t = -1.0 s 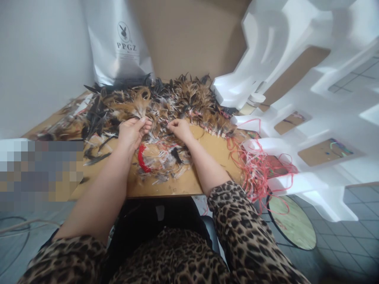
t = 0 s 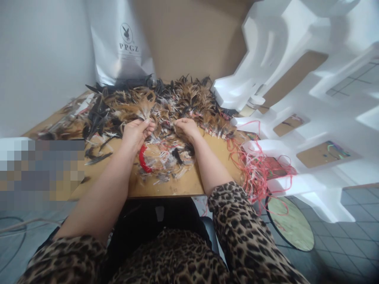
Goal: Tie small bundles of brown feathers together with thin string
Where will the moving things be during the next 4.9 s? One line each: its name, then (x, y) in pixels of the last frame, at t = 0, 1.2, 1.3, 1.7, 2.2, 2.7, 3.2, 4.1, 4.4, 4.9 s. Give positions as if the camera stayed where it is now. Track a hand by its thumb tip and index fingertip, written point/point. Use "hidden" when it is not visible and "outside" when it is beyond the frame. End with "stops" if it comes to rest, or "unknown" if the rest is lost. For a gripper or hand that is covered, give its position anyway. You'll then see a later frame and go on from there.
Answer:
small bundle of brown feathers: (145, 107) (157, 117) (157, 117) (155, 116) (156, 116) (146, 108) (134, 104) (149, 111) (150, 112) (147, 111)
left hand: (151, 120)/(152, 123) (160, 129)/(159, 130) (160, 129)/(158, 131) (159, 128)/(157, 130) (159, 129)/(159, 130) (151, 120)/(152, 122) (141, 116)/(142, 117) (153, 124)/(154, 124) (154, 125)/(155, 125) (152, 123)/(152, 124)
right hand: (174, 123)/(175, 125) (164, 119)/(165, 121) (165, 120)/(165, 121) (162, 121)/(163, 124) (158, 123)/(162, 128) (173, 125)/(174, 127) (165, 127)/(165, 129) (161, 116)/(162, 120) stops

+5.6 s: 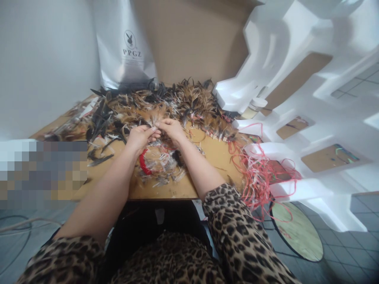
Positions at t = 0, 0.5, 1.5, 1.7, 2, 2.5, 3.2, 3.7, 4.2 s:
small bundle of brown feathers: (153, 117) (142, 109) (151, 117) (150, 116) (145, 111) (150, 114) (153, 115) (156, 116) (141, 106)
left hand: (157, 128)/(156, 131) (148, 121)/(148, 124) (156, 128)/(157, 129) (155, 127)/(155, 128) (151, 123)/(151, 125) (154, 124)/(154, 127) (156, 128)/(156, 130) (159, 129)/(158, 132) (145, 119)/(146, 122)
right hand: (155, 123)/(158, 126) (158, 127)/(158, 128) (164, 117)/(165, 119) (162, 118)/(162, 119) (157, 120)/(160, 126) (159, 120)/(162, 126) (156, 122)/(158, 124) (158, 123)/(161, 127) (156, 135)/(158, 137)

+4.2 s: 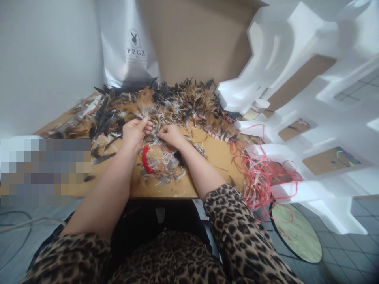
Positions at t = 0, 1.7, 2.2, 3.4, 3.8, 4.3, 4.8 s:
small bundle of brown feathers: (144, 105) (159, 116) (162, 117) (150, 110) stops
left hand: (148, 118)/(149, 121) (162, 129)/(163, 134) (162, 132)/(161, 136) (154, 122)/(155, 124) stops
right hand: (158, 134)/(160, 136) (160, 125)/(163, 128) (156, 127)/(159, 128) (171, 129)/(171, 130) (177, 137)/(175, 138) (176, 143)/(174, 144) (175, 148)/(174, 149)

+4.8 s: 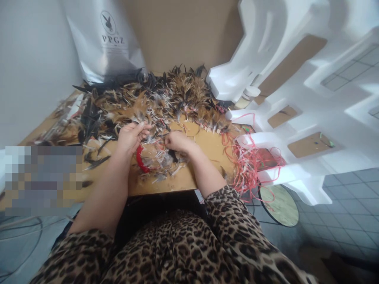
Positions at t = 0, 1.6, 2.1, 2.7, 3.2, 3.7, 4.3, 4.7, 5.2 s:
small bundle of brown feathers: (140, 112) (160, 132) (172, 129) (159, 134) (175, 132) (164, 124) (160, 122) (163, 127) (162, 127)
thin string: (164, 140) (159, 138) (167, 138) (158, 137) (165, 136) (160, 131) (161, 132) stops
left hand: (145, 124)/(146, 126) (163, 144)/(161, 146) (167, 139)/(167, 143) (158, 138)/(159, 140) (167, 141)/(167, 145) (160, 132)/(160, 133) (160, 136)/(161, 135) (162, 139)/(164, 137) (160, 133)/(160, 134)
right hand: (168, 145)/(168, 146) (158, 135)/(160, 138) (167, 134)/(167, 134) (158, 135)/(160, 138) (168, 134)/(168, 135) (161, 128)/(161, 127) (160, 131)/(161, 133) (164, 131)/(165, 132) (163, 131)/(164, 132)

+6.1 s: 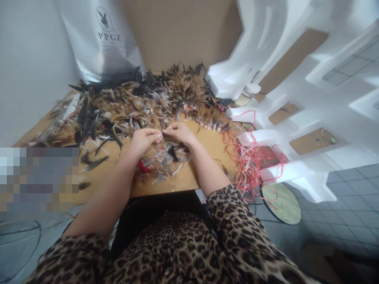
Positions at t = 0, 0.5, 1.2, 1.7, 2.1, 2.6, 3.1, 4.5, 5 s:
left hand: (162, 135)/(161, 133) (163, 137)/(161, 135) (161, 136)/(160, 135) (160, 135)/(157, 133) (161, 138)/(159, 134) (160, 138)/(160, 133) (158, 138)/(161, 133) (156, 137)/(157, 137) (156, 139)/(156, 140)
right hand: (163, 131)/(167, 134) (160, 129)/(162, 133) (164, 131)/(162, 133) (163, 134)/(162, 137) (163, 134)/(158, 132) (162, 137)/(161, 141) (161, 138)/(160, 140) (163, 136)/(163, 137) (167, 134)/(165, 134)

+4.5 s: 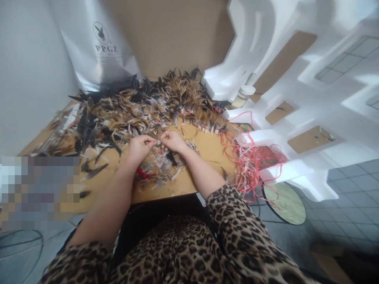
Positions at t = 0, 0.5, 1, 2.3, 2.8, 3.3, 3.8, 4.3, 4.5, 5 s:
small bundle of brown feathers: (158, 136) (158, 137) (157, 132) (158, 125) (156, 122) (156, 122) (212, 115) (212, 117) stops
left hand: (154, 143)/(156, 142) (154, 145)/(154, 145) (155, 136)/(155, 139) (159, 140)/(155, 136) (157, 140)/(156, 138) (158, 138)/(157, 137) (152, 134)/(152, 132) (138, 128)/(140, 127) (130, 126)/(133, 126) (126, 126)/(130, 127)
right hand: (162, 141)/(161, 142) (165, 138)/(163, 139) (163, 135)/(162, 136) (156, 133)/(161, 135) (157, 134)/(160, 135) (159, 132)/(161, 133) (206, 118)/(206, 123) (207, 123)/(207, 124) (210, 117)/(210, 116) (158, 130)/(157, 132)

